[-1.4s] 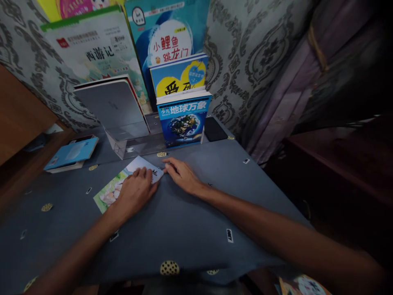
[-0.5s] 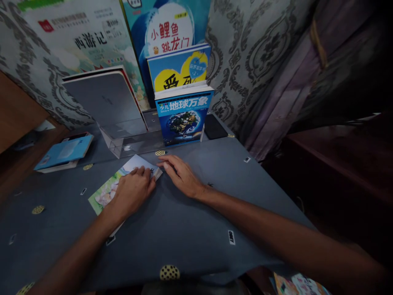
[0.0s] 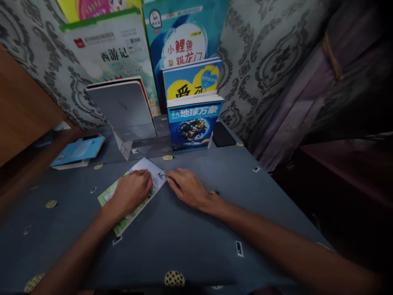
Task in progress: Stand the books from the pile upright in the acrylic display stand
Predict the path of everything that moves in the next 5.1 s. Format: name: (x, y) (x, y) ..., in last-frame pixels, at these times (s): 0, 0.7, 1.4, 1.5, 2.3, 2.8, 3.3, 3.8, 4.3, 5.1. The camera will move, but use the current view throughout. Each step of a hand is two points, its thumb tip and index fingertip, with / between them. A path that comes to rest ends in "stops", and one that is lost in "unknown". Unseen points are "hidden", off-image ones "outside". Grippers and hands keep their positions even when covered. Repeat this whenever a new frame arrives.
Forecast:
book with guitar-playing boy on cover: (131, 193) (138, 194) (139, 197) (140, 197) (128, 164) (119, 133) (107, 99) (119, 104) (125, 106) (128, 113)
left hand: (150, 177)/(149, 178) (125, 191)/(124, 189) (124, 182)/(118, 190) (121, 182)/(122, 187) (104, 163)/(116, 158) (90, 133)/(102, 127) (82, 108)/(89, 103) (97, 113)/(98, 108) (101, 112)/(105, 112) (109, 118)/(104, 109)
right hand: (168, 178)/(163, 179) (155, 180)/(152, 174) (147, 206)/(142, 182) (151, 200)/(148, 176) (140, 164)/(138, 160) (135, 134)/(130, 131) (131, 101)/(129, 96) (139, 107)/(135, 99) (145, 109)/(140, 99) (146, 119)/(143, 106)

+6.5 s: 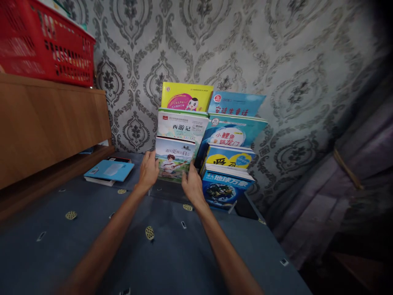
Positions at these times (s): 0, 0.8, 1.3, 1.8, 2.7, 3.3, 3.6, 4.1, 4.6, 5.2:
left hand: (156, 160)/(160, 156) (155, 159)/(158, 157) (155, 159)/(157, 155) (150, 156)/(155, 149) (149, 159)/(153, 156) (153, 158)/(158, 153) (152, 157)/(158, 155) (152, 158)/(157, 155) (152, 158)/(157, 148) (153, 159)/(157, 149)
right hand: (184, 172)/(187, 158) (183, 173)/(185, 161) (183, 173)/(185, 161) (183, 171)/(185, 161) (166, 175)/(166, 165) (176, 173)/(179, 165) (178, 173)/(178, 166) (179, 173)/(178, 167) stops

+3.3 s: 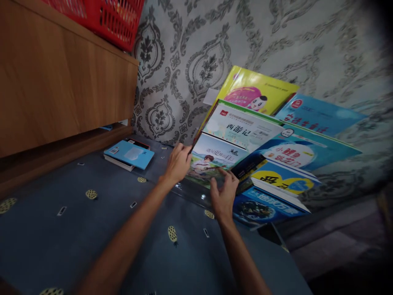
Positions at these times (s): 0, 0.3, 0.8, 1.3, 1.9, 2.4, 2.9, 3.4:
left hand: (189, 154)/(194, 150) (188, 154)/(194, 152) (189, 154)/(193, 152) (189, 155)/(196, 144) (190, 156)/(195, 145) (190, 155)/(195, 145) (151, 166)/(146, 156) (133, 170)/(139, 163)
right hand: (213, 178)/(217, 169) (216, 178)/(214, 171) (216, 180)/(214, 172) (217, 180)/(215, 172) (219, 181)/(217, 172) (220, 181)/(218, 173) (206, 209)/(201, 197) (191, 228)/(183, 223)

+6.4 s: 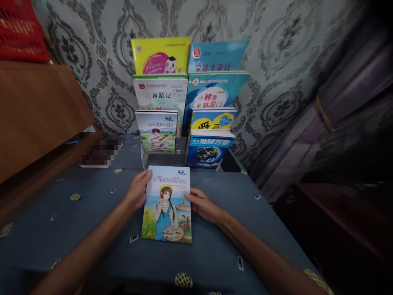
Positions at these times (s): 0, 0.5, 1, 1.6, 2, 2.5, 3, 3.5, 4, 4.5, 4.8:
blue-backed book with girl in hat on cover: (167, 203) (169, 208) (169, 208) (171, 208) (160, 203) (157, 201) (158, 200) (159, 200) (157, 206) (154, 199) (155, 200)
left hand: (156, 169)/(156, 172) (154, 182)/(158, 177) (154, 183)/(161, 179) (167, 200)/(170, 191) (185, 231)/(179, 234) (183, 205)/(179, 196) (182, 200)/(178, 199) (182, 201)/(178, 199) (149, 206)/(163, 198) (145, 231)/(164, 211) (151, 231)/(166, 212)
right hand: (184, 192)/(173, 193) (189, 186)/(186, 180) (166, 197)/(159, 188) (187, 188)/(182, 181) (190, 185)/(184, 179) (191, 184)/(184, 180) (193, 181)/(187, 178) (193, 183)/(186, 181) (185, 194)/(179, 191) (180, 185)/(173, 177) (178, 191)/(172, 183)

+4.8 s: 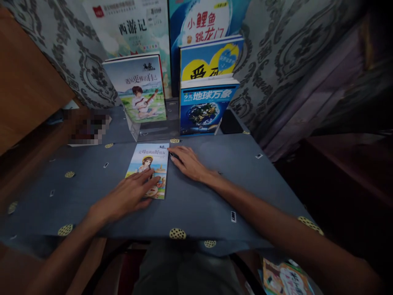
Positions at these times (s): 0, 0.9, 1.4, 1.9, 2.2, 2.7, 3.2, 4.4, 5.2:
blue-backed book with girl in hat on cover: (147, 170) (147, 168) (147, 169) (148, 170) (148, 171) (146, 170) hidden (163, 175) (160, 176)
left hand: (146, 197)/(159, 180) (152, 191)/(158, 187) (153, 189)/(157, 185) (148, 180)/(150, 172) (140, 170)/(136, 160) (133, 158)/(130, 153) unknown
right hand: (171, 158)/(165, 151) (163, 178)/(152, 178) (161, 174)/(156, 174) (164, 156)/(160, 148) (159, 174)/(162, 154) (159, 207)/(158, 166) (160, 207)/(158, 164) (178, 155)/(172, 154) (161, 175)/(159, 161)

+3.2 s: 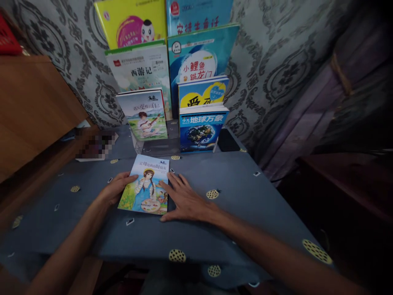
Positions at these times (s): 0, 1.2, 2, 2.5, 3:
right hand: (159, 224)/(159, 180) (178, 172)/(173, 171) (162, 191)/(160, 177) (173, 213)/(172, 186) (177, 219)/(173, 190)

